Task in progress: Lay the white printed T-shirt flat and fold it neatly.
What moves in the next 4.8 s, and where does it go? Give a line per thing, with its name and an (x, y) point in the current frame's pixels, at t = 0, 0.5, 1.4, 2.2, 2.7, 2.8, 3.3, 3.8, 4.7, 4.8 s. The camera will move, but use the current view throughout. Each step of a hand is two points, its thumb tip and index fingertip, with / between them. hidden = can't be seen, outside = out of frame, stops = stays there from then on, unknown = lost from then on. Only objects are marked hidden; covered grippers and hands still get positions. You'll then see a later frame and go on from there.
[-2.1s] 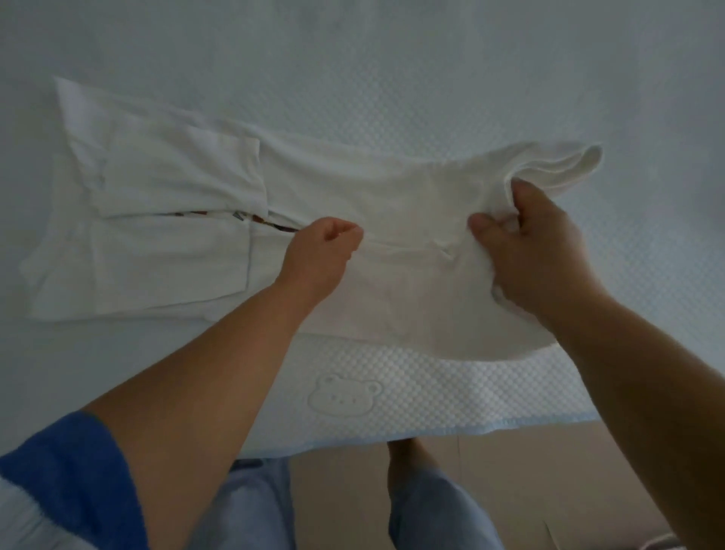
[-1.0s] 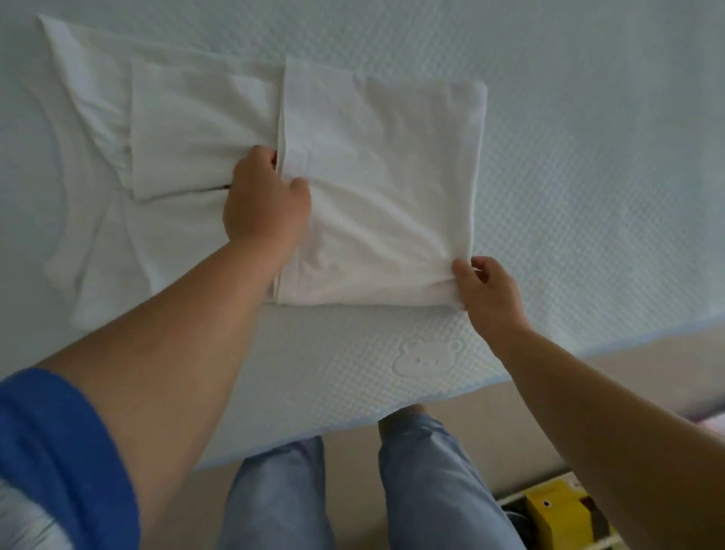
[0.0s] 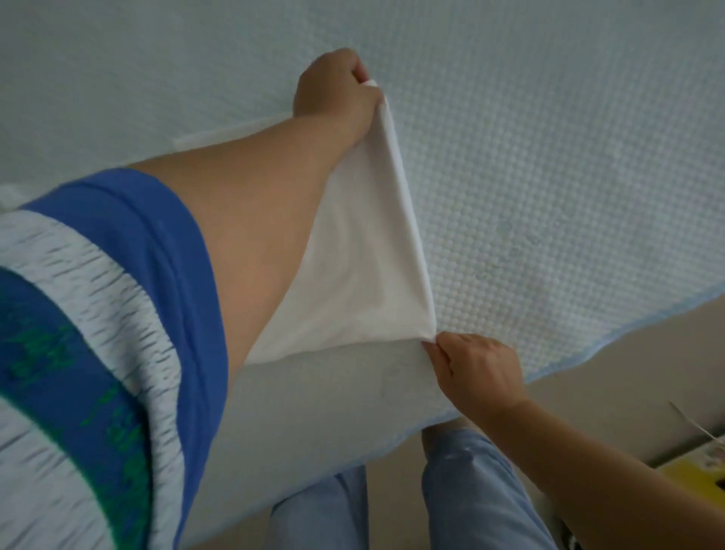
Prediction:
white T-shirt with NPFRH print: (334, 249) (240, 234) (231, 244) (220, 255) (218, 262) (226, 253) (227, 253) (25, 323) (76, 286) (89, 280)
left hand: (372, 79)/(363, 80) (347, 255)/(327, 203) (272, 252)/(228, 212) (234, 290)/(234, 298) (304, 301)/(283, 257) (320, 295)/(290, 248) (286, 285)/(244, 236) (86, 281)/(95, 285) (73, 370)/(66, 365) (75, 373)/(62, 370)
right hand: (431, 344)/(448, 366) (389, 253)/(415, 238) (344, 189)/(367, 114) (352, 327)/(376, 251) (358, 330)/(378, 259) (369, 325)/(387, 259) (388, 220)/(401, 223) (29, 281)/(63, 269) (139, 374)/(139, 301) (162, 374)/(167, 305)

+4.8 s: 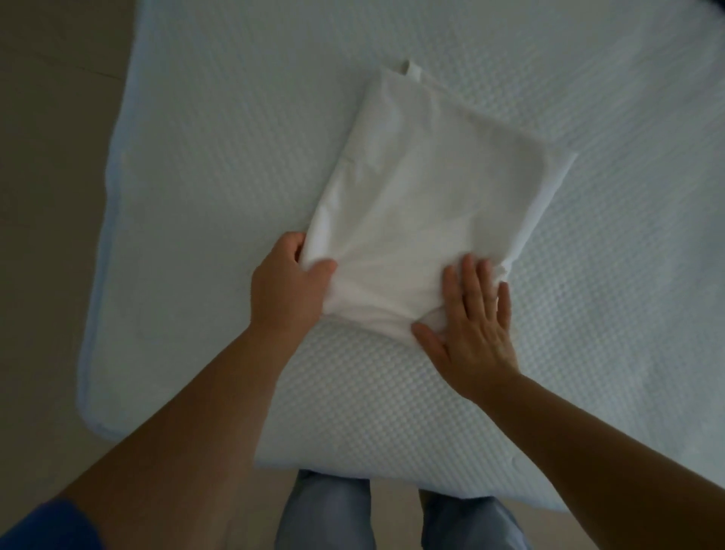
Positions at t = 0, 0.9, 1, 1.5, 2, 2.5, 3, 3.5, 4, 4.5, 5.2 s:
white T-shirt with NPFRH print: (431, 204) (421, 209) (420, 204) (428, 199) (431, 196) (503, 215) (422, 235) (434, 234) (439, 229) (443, 233) outside
left hand: (328, 256)/(309, 240) (356, 313)/(305, 266) (327, 291)/(273, 275) (274, 271)/(276, 286) (335, 271)/(335, 271) (246, 226)/(263, 236) (323, 264)/(319, 266) (333, 240)/(308, 200) (336, 161)/(332, 145) (340, 238)/(334, 234) (232, 25)/(203, 24)
right hand: (416, 322)/(451, 269) (475, 218)/(515, 156) (434, 307)/(456, 238) (442, 356)/(417, 309) (377, 313)/(375, 255) outside/(657, 168) (525, 213)/(532, 214) (532, 198)/(537, 206) (537, 201)/(540, 198) (533, 220)/(532, 216) (420, 41)/(432, 59)

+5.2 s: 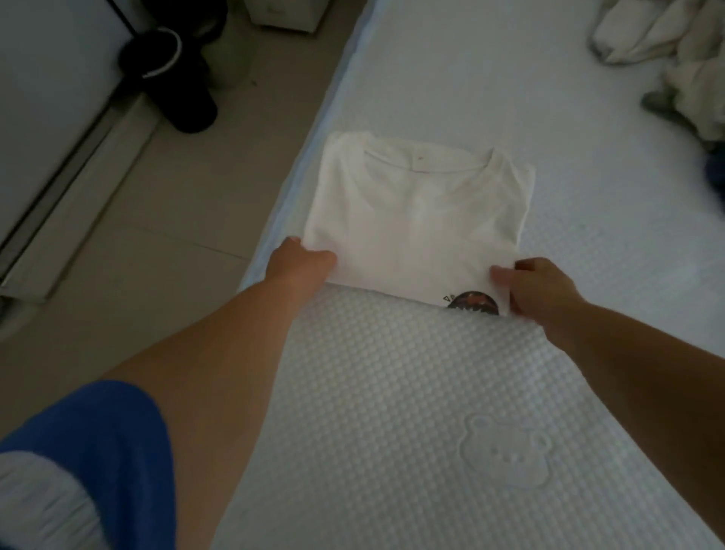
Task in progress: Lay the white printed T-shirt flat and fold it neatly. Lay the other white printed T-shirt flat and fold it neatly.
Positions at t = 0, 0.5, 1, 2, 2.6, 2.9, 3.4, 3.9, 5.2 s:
white T-shirt with NPFRH print: (417, 225) (393, 212) stops
left hand: (332, 254)/(310, 249) (398, 338)/(404, 323) outside (717, 404)/(687, 337) unknown
right hand: (484, 269)/(494, 277) (573, 342)/(573, 343) outside outside unknown

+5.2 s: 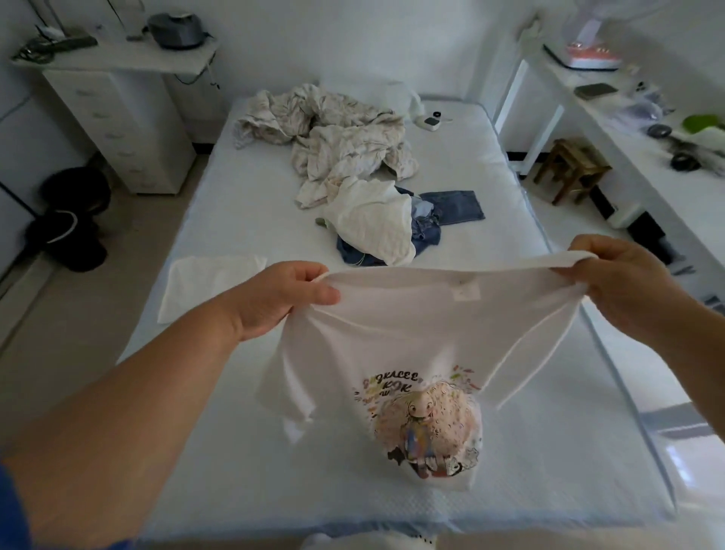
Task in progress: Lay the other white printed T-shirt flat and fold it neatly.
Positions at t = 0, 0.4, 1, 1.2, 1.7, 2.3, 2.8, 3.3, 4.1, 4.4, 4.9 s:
white T-shirt with cartoon girl print: (425, 363) (443, 372) (443, 374) (441, 368) (443, 383) (530, 340) outside (549, 298) (356, 348) (346, 350) (350, 377)
left hand: (340, 302)/(342, 300) (338, 319)/(348, 324) (370, 287)/(365, 295) (366, 307)/(364, 290) (353, 298)/(344, 299) (500, 217)/(490, 232) outside (477, 221)/(474, 224) (257, 321)/(262, 315) (256, 355)/(261, 344) (285, 467)/(282, 476)
right hand: (547, 268)/(569, 278) (594, 277)/(599, 284) (581, 289)/(606, 294) (589, 282)/(609, 307) (634, 378)/(594, 367) (719, 290)/(724, 299) outside (614, 395)/(635, 397) (281, 444)/(281, 446) (282, 453)/(284, 449) (391, 449)/(411, 438)

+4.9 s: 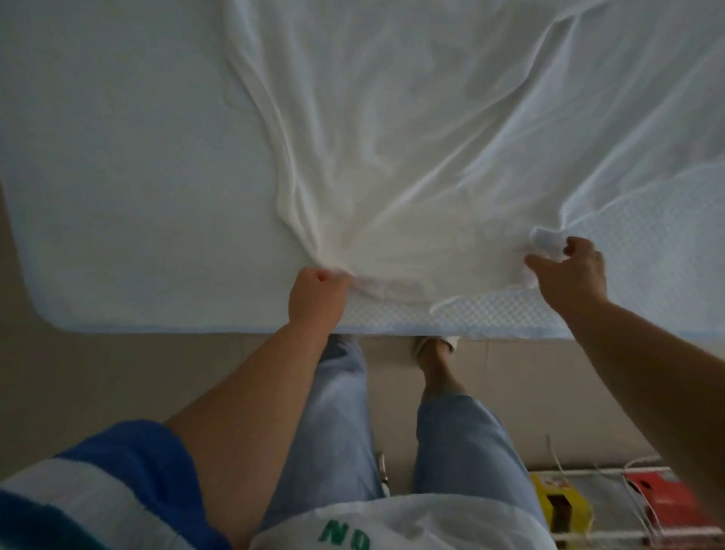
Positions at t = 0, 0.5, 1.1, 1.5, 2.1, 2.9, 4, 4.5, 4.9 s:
white T-shirt with cartoon girl print: (464, 119) (489, 176) (505, 169) (558, 100) (566, 85) (624, 90) (569, 155) (580, 126) (580, 126)
left hand: (345, 275)/(342, 288) (364, 270)/(364, 275) (396, 321)/(394, 330) (558, 267)/(551, 265) (551, 242)/(540, 230) (581, 253)/(580, 254) (544, 310)/(540, 300) (635, 160)/(627, 147) outside
right hand: (524, 256)/(557, 239) (528, 263)/(538, 279) (545, 319)/(543, 325) (660, 282)/(657, 282) outside outside outside outside outside

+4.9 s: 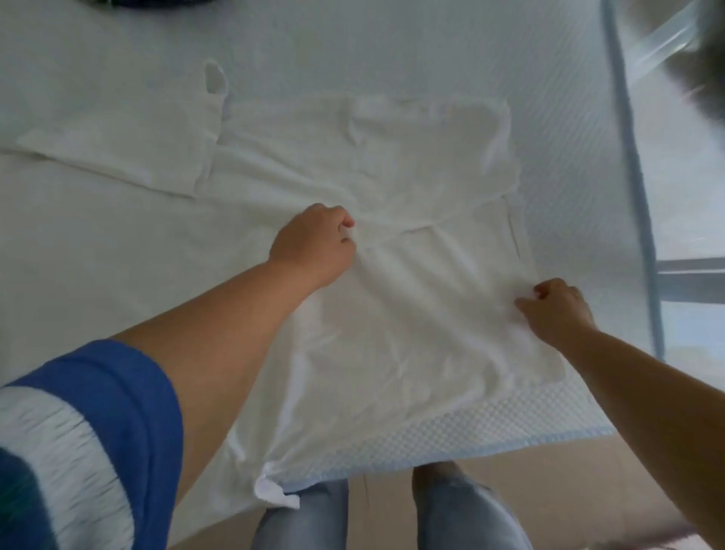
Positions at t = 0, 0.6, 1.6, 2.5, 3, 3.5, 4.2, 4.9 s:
white T-shirt with cartoon girl print: (294, 261) (384, 275) (397, 289) (370, 262) (321, 259) (299, 237) (293, 218) (321, 238)
left hand: (344, 234)/(350, 219) (507, 210)/(524, 205) (543, 232)/(539, 231) (370, 149)/(368, 125) (252, 112)/(242, 108) (206, 90)/(207, 89) (140, 49)/(134, 51) (329, 168)/(323, 140)
right hand: (518, 300)/(535, 288) (542, 359)/(551, 340) (560, 419)/(561, 425) (516, 167)/(521, 161) (485, 88)/(499, 95) (505, 38)/(516, 38) outside (483, 135)/(496, 134)

